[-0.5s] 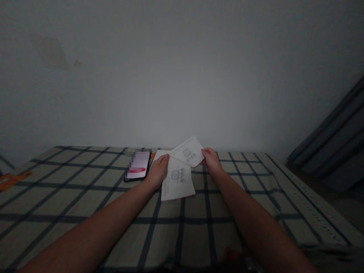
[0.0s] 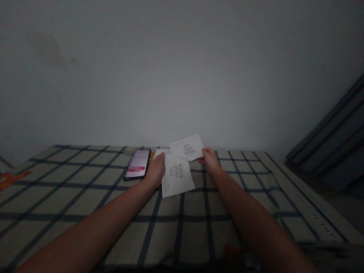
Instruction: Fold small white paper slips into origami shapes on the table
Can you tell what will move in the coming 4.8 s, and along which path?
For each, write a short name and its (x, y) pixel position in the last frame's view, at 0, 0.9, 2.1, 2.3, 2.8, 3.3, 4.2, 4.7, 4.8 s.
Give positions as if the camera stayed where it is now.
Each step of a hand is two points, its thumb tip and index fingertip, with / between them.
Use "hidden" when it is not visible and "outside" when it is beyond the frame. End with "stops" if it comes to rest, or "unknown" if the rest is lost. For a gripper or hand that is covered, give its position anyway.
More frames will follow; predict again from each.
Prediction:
white printed paper slip: (188, 149) (200, 137) (174, 156) (177, 157) (180, 159) (179, 161) (180, 162) (181, 159) (181, 158)
white printed paper slip: (176, 173) (172, 158) (167, 162) stops
left hand: (167, 154)/(171, 155) (166, 141)/(166, 145) (171, 155)/(174, 151) (172, 154)/(175, 150) (181, 161)/(178, 150) (182, 163)/(183, 157) (181, 164)/(180, 157) (179, 160)/(180, 159) (178, 158)/(178, 160)
right hand: (202, 149)/(203, 151) (205, 146)/(206, 145) (180, 172)/(180, 173) (184, 164)/(184, 167) (188, 159)/(190, 159) (188, 161)/(191, 158) (188, 161)/(188, 162) (189, 160)/(190, 161) (189, 159)/(190, 160)

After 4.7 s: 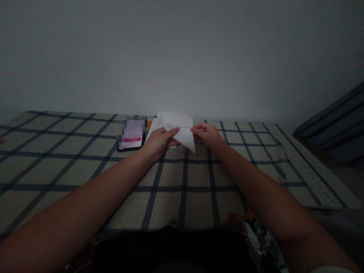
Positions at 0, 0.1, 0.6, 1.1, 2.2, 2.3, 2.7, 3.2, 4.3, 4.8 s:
white printed paper slip: (181, 129) (181, 128) (181, 126) (181, 127) (180, 127) (179, 127) (180, 124) (176, 123) (177, 121) (178, 120)
left hand: (179, 130)/(180, 129) (177, 127)/(178, 129) (169, 120)/(173, 123) (180, 130)/(181, 131) (182, 133)/(182, 133) (181, 132)/(181, 132) (182, 131)/(182, 134) (182, 133)/(181, 133) (185, 135)/(185, 138) (187, 137)/(181, 142)
right hand: (190, 129)/(191, 131) (191, 129)/(192, 130) (191, 128)/(192, 130) (191, 128)/(193, 130) (192, 126)/(193, 129) (191, 127)/(191, 130) (191, 130)/(192, 132) (188, 134)/(189, 136) (187, 137)/(190, 137) (189, 133)/(190, 135)

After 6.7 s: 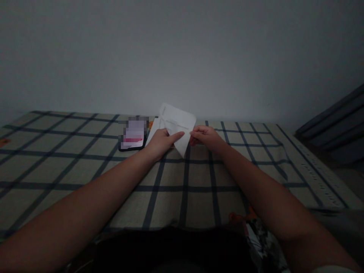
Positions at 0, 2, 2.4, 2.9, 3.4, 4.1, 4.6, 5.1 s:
left hand: (184, 134)/(183, 133) (184, 133)/(183, 134) (182, 128)/(181, 134) (178, 126)/(177, 130) (173, 124)/(172, 126) (167, 121)/(165, 121) (171, 121)/(171, 125) (186, 136)/(179, 144)
right hand: (190, 133)/(191, 138) (190, 131)/(193, 135) (192, 129)/(195, 133) (191, 129)/(195, 133) (192, 130)/(195, 134) (192, 132)/(194, 137) (192, 130)/(195, 135) (194, 127)/(195, 132)

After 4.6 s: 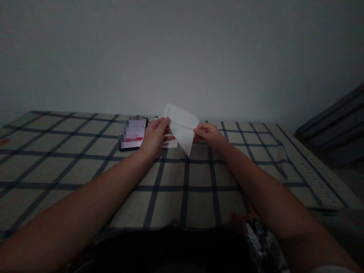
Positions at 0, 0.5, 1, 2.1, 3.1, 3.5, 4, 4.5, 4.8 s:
white printed paper slip: (183, 126) (185, 123) (182, 120) (184, 117) (185, 119) (186, 116) (188, 115) (189, 117) (187, 118)
left hand: (172, 120)/(171, 124) (186, 136)/(180, 144) (186, 134)/(178, 141) (189, 141)/(184, 147) (189, 143)/(184, 146) (190, 145)/(186, 146) (190, 146)/(188, 147) (189, 139)/(185, 142) (187, 136)/(180, 141)

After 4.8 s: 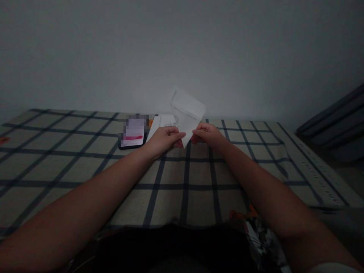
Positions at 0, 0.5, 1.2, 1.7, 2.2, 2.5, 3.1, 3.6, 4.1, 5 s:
white printed paper slip: (188, 116) (186, 122) (185, 122) (186, 122) (189, 121) (188, 121) (186, 124) (184, 127) (185, 125) (188, 119)
left hand: (188, 134)/(180, 139) (185, 132)/(183, 135) (184, 129)/(182, 135) (184, 129)/(184, 135) (186, 134)/(187, 136) (185, 136)/(187, 137) (179, 127)/(182, 128) (176, 123)/(176, 124) (175, 122)/(174, 125) (186, 134)/(184, 137)
right hand: (191, 131)/(195, 134) (194, 126)/(198, 132) (193, 126)/(195, 133) (195, 124)/(196, 131) (194, 125)/(197, 131) (195, 125)/(198, 131) (193, 127)/(195, 133) (192, 130)/(193, 135) (192, 129)/(195, 134) (193, 127)/(195, 132)

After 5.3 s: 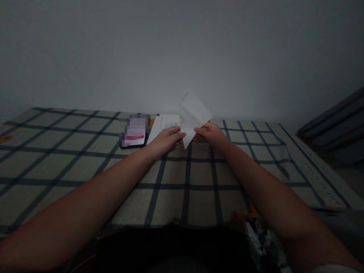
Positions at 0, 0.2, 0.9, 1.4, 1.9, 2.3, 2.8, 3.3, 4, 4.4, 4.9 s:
white printed paper slip: (192, 118) (193, 118) (196, 115) (198, 111) (186, 124) (190, 121) (188, 118) (190, 121) (189, 124) (188, 125) (189, 129)
left hand: (188, 135)/(189, 135) (188, 136)/(189, 138) (188, 140)/(191, 137) (190, 140)/(190, 135) (179, 121)/(176, 130) (179, 125)/(179, 123) (181, 125)/(179, 127) (185, 132)/(182, 123) (188, 138)/(189, 139) (184, 132)/(187, 131) (184, 139)/(191, 132)
right hand: (193, 129)/(195, 133) (194, 129)/(195, 132) (195, 125)/(197, 128) (196, 124)/(199, 127) (195, 127)/(199, 135) (199, 122)/(197, 121) (199, 126)/(197, 121) (199, 125)/(201, 118) (197, 127)/(197, 116) stops

